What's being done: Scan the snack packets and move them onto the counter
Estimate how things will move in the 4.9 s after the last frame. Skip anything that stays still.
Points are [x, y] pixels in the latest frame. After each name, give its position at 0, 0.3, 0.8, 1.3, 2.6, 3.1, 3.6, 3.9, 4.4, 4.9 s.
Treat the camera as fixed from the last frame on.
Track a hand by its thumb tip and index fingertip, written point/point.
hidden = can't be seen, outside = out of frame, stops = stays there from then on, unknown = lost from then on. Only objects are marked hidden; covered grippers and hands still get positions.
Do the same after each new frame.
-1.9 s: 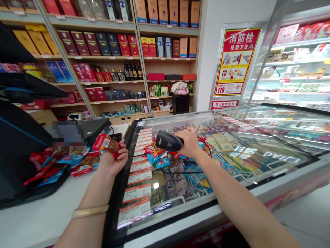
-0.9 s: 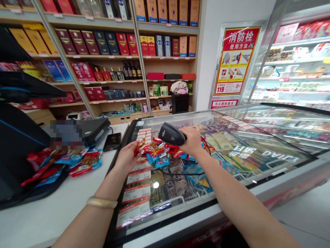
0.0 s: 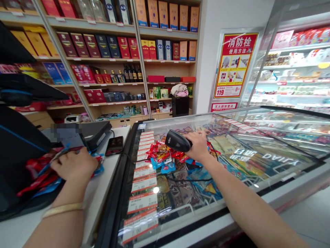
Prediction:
black handheld barcode scanner: [178, 141] [177, 143] [175, 145] [172, 148] [176, 143] [177, 143] [176, 144] [175, 145] [169, 151] [178, 140]
blue snack packet: [97, 163] [97, 162] [111, 145] [126, 147] [149, 145] [138, 164] stops
red snack packet: hidden hidden hidden [86, 170] [86, 170] [86, 170] [100, 158] [116, 146] [131, 145] [139, 143]
right hand: [182, 146]/[181, 141] [181, 147]/[180, 142] [179, 149]/[178, 143] [177, 152]/[175, 146] [180, 148]/[178, 142] [180, 148]/[179, 142] [180, 149]/[178, 143] [178, 149]/[177, 144] [175, 155]/[173, 149] [182, 145]/[181, 140]

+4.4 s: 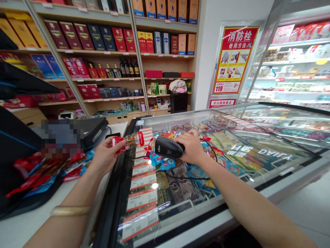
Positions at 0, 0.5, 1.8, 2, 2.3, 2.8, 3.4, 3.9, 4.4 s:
black handheld barcode scanner: [169, 147] [177, 136] [176, 140] [176, 140] [175, 140] [173, 144] [169, 150] [166, 154] [172, 144]
red snack packet: [128, 142] [137, 140] [155, 146] [155, 146] [155, 146] hidden hidden hidden hidden
blue snack packet: hidden hidden hidden hidden [109, 133] [120, 142] [131, 145] [133, 147] [150, 165]
left hand: [126, 142]/[121, 140] [135, 139]/[130, 138] unknown
right hand: [175, 151]/[172, 145] [181, 142]/[180, 136] [180, 144]/[179, 139] [180, 144]/[178, 140] [180, 144]/[178, 139] [176, 148]/[175, 142] [175, 151]/[172, 146] [174, 156]/[169, 151] [177, 150]/[175, 142]

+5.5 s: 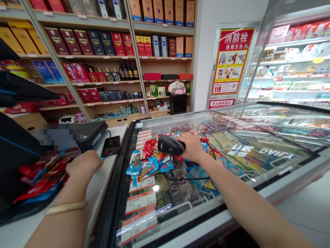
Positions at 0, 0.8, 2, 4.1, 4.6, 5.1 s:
blue snack packet: hidden hidden [131, 147] [134, 163] stops
blue snack packet: hidden hidden hidden hidden [103, 140] [129, 145]

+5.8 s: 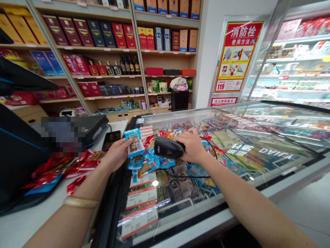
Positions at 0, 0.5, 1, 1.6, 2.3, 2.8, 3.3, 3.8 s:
black handheld barcode scanner: [169, 148] [177, 137] [176, 138] [174, 140] [169, 142] [168, 143] [184, 126] [186, 123]
blue snack packet: [134, 143] [150, 152] [150, 152] [150, 152] hidden hidden hidden hidden
red snack packet: [76, 185] [76, 185] [101, 169] [116, 144] [135, 138] [136, 139] [152, 139] hidden
left hand: [135, 140]/[139, 137] [156, 137]/[156, 132] [108, 167]/[104, 157] [117, 141]/[120, 137] [140, 140]/[132, 136] [141, 141]/[133, 137] [146, 139]/[147, 136] [161, 147]/[166, 139]
right hand: [175, 151]/[172, 145] [181, 142]/[180, 136] [180, 143]/[179, 138] [178, 145]/[176, 139] [174, 149]/[171, 140] [174, 150]/[171, 142] [187, 133]/[188, 129] [189, 130]/[189, 128]

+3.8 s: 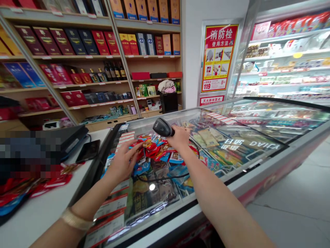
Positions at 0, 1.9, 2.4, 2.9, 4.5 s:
black handheld barcode scanner: [163, 128] [155, 135] [153, 138] [151, 144] [151, 139]
red snack packet: hidden hidden [114, 146] [107, 158] hidden
right hand: [166, 135]/[167, 132] [160, 141]/[159, 137] [157, 144]/[157, 138] [154, 149]/[154, 144] [153, 147]/[154, 142]

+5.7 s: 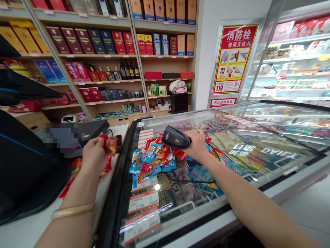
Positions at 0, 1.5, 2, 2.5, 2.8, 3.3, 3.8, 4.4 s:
black handheld barcode scanner: [176, 138] [167, 147] [174, 139] [172, 141] [172, 141] [169, 144] [168, 145] [172, 140]
red snack packet: [109, 146] [147, 150] [163, 158] stops
red snack packet: hidden [93, 170] [93, 170] [107, 151] [113, 141] [140, 135] [146, 136] [154, 148]
left hand: [109, 140]/[105, 141] [145, 144]/[140, 145] [123, 147]/[122, 141] unknown
right hand: [178, 145]/[178, 139] [173, 154]/[171, 146] [177, 147]/[177, 140] [175, 149]/[174, 142] [175, 148]/[174, 142] [173, 152]/[171, 144] [173, 153]/[171, 145] [176, 147]/[175, 141]

